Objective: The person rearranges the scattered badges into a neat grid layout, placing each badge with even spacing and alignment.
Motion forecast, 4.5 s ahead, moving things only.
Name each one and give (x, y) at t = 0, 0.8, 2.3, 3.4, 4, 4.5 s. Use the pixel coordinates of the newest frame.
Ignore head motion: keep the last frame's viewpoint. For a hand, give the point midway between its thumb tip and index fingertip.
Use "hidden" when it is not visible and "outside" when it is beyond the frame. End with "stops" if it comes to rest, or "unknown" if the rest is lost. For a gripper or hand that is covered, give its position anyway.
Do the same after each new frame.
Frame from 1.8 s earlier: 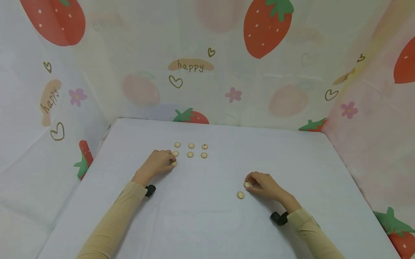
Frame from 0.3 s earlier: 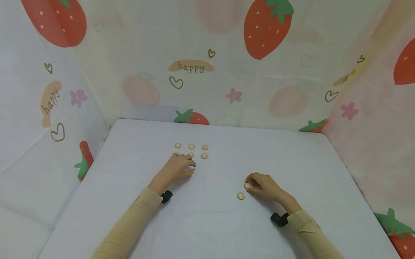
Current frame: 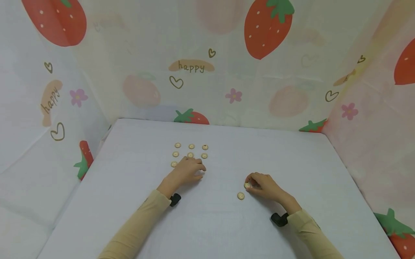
round gold badge: (241, 196) (241, 196) (240, 195) (228, 189) (216, 182) (203, 175)
left hand: (202, 171) (221, 181) (235, 191) (225, 184) (214, 178) (203, 171)

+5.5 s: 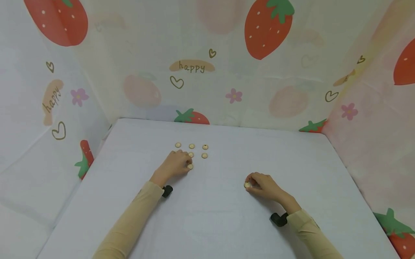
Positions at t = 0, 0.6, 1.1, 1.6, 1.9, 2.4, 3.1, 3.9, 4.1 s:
round gold badge: (247, 185) (247, 185) (247, 185) (244, 184) (241, 181) (231, 176) (214, 169) (204, 166) (204, 166)
right hand: (242, 182) (242, 182) (242, 182) (239, 181) (237, 179) (227, 174) (211, 167) (203, 164) (202, 164)

